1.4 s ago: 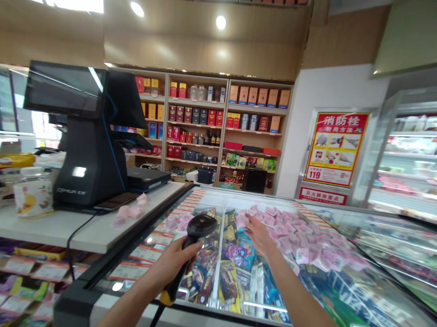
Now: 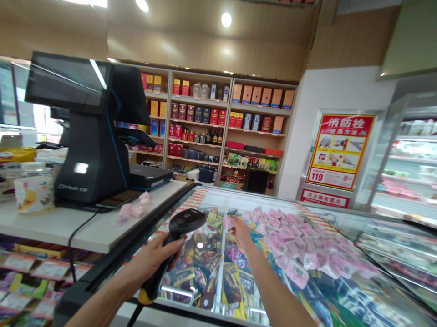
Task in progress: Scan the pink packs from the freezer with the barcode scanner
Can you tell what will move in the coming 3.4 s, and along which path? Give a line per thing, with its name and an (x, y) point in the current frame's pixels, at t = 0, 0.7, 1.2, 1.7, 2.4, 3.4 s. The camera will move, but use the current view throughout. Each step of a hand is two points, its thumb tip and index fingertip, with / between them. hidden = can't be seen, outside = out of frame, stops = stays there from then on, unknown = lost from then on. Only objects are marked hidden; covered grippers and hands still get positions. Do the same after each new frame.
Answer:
black and yellow barcode scanner: (173, 243) (181, 246) (193, 249) (195, 257) (169, 243) (187, 243)
small pink pack: hidden hidden (254, 229) (238, 220) (221, 227) hidden
left hand: (186, 239)/(181, 256) (196, 241)/(190, 256) (208, 244)/(198, 260) (212, 249)/(200, 265) (182, 237)/(177, 253) (201, 240)/(191, 255)
right hand: (231, 220)/(229, 216) (233, 223)/(233, 215) (256, 228)/(251, 225) (244, 216)/(242, 215) (224, 220)/(222, 217) (246, 217)/(243, 217)

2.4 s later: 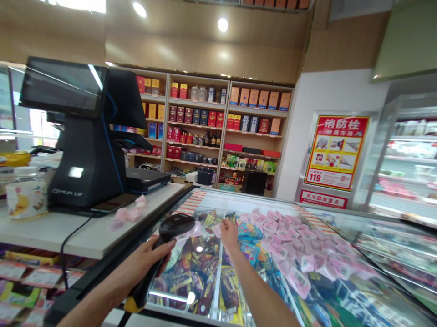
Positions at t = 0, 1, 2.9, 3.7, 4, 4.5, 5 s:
black and yellow barcode scanner: (163, 248) (182, 247) (181, 257) (189, 261) (185, 261) (179, 247) (169, 251)
small pink pack: hidden hidden hidden (243, 225) (235, 227) (218, 227) (204, 227)
left hand: (176, 242)/(171, 258) (196, 245)/(186, 260) (197, 248)/(191, 265) (204, 254)/(193, 270) (201, 256)/(189, 269) (196, 240)/(190, 255) (186, 245)/(178, 260)
right hand: (221, 223)/(219, 220) (243, 220)/(241, 220) (224, 230)/(224, 222) (247, 220)/(245, 224) (239, 222)/(236, 225) unknown

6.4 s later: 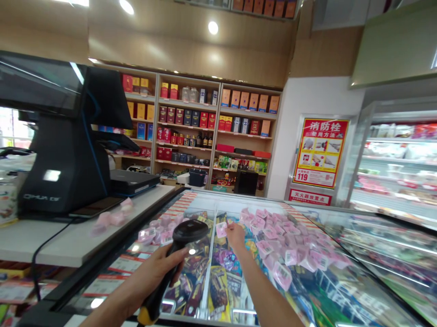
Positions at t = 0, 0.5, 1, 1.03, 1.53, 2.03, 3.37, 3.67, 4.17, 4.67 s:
black and yellow barcode scanner: (175, 257) (154, 252) (181, 252) (182, 253) (211, 250) (203, 250) (214, 262) (205, 258) (187, 257) (191, 261)
small pink pack: hidden hidden (245, 218) (245, 218) (247, 220) (234, 225) hidden hidden hidden hidden
small pink pack: hidden hidden hidden hidden hidden hidden hidden (258, 245) (239, 236) (232, 229)
left hand: (191, 247)/(182, 267) (171, 244)/(163, 261) (197, 244)/(189, 260) (198, 244)/(191, 260) (225, 240)/(217, 257) (219, 241)/(210, 259) (230, 255)/(222, 271) (222, 251)/(215, 264) (203, 248)/(194, 266) (208, 260)/(198, 274)

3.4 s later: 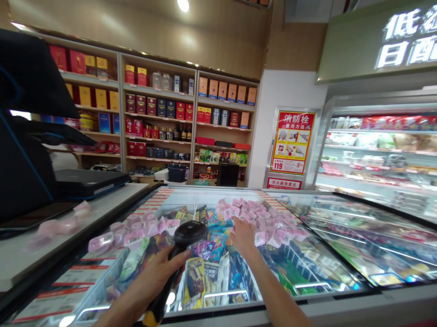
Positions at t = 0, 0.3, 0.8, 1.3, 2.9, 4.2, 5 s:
black and yellow barcode scanner: (176, 258) (165, 256) (144, 258) (145, 261) (154, 256) (250, 227) (231, 240)
small pink pack: hidden (231, 233) (213, 227) (206, 221) hidden hidden hidden
small pink pack: hidden hidden (252, 261) (252, 261) (242, 250) (227, 228) (192, 219)
left hand: (193, 248)/(186, 264) (183, 246)/(177, 260) (162, 246)/(153, 265) (164, 257)/(156, 273) (170, 247)/(166, 261) (225, 223)/(223, 224) (188, 216)/(187, 215)
right hand: (232, 233)/(232, 218) (230, 241)/(230, 221) (214, 233)/(217, 218) (209, 226)/(213, 209) (244, 255)/(243, 236) (248, 212)/(245, 219) (226, 228)/(224, 243)

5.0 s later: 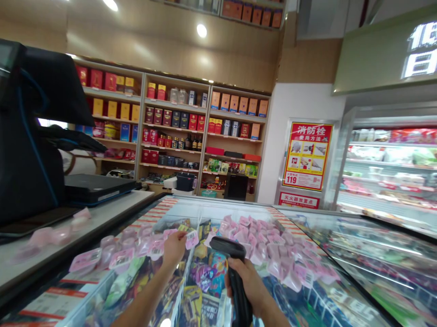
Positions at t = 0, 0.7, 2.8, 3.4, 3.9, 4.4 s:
black and yellow barcode scanner: (236, 277) (251, 260) (244, 259) (263, 258) (255, 263) (247, 271)
small pink pack: (191, 239) (171, 235) hidden hidden hidden hidden
small pink pack: hidden (212, 239) (166, 230) stops
left hand: (188, 234)/(187, 233) (203, 242)/(197, 233) (164, 225)/(161, 223) (224, 232)/(221, 229) (218, 232)/(215, 229) unknown
right hand: (230, 258)/(226, 280) (246, 240)/(243, 251) (239, 239)/(238, 251) (257, 239)/(256, 253) (249, 242)/(248, 255) (241, 249)/(239, 259)

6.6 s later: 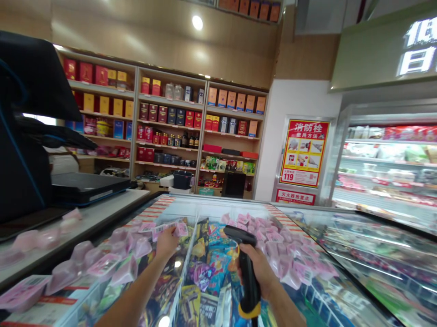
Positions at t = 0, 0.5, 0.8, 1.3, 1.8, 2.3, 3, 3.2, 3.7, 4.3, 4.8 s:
black and yellow barcode scanner: (246, 266) (272, 262) (283, 268) (269, 272) (258, 280) (247, 281) (279, 271) (280, 272) (279, 272) (251, 283) (249, 281)
small pink pack: (181, 229) (175, 224) (172, 227) (172, 227) (172, 227) (172, 227) hidden hidden hidden hidden hidden
small pink pack: hidden hidden hidden (224, 235) (205, 232) (203, 231) hidden hidden hidden hidden hidden
small pink pack: hidden hidden hidden hidden hidden hidden hidden hidden (240, 231) (209, 237) (172, 242)
left hand: (181, 233)/(179, 230) (180, 224)/(176, 217) (230, 241)/(227, 239) (224, 237)/(221, 233) (206, 231)/(203, 228) (203, 231)/(200, 227) (199, 234)/(199, 224) (221, 233)/(217, 228) (241, 236)/(237, 233) (210, 236)/(208, 230) (170, 246)/(174, 241)
right hand: (241, 243)/(238, 253) (266, 241)/(263, 251) (278, 246)/(274, 254) (264, 248)/(259, 256) (250, 254)/(249, 268) (241, 257)/(238, 269) (272, 247)/(269, 257) (273, 248)/(271, 258) (272, 249)/(270, 261) (244, 259)/(239, 268) (242, 255)/(240, 272)

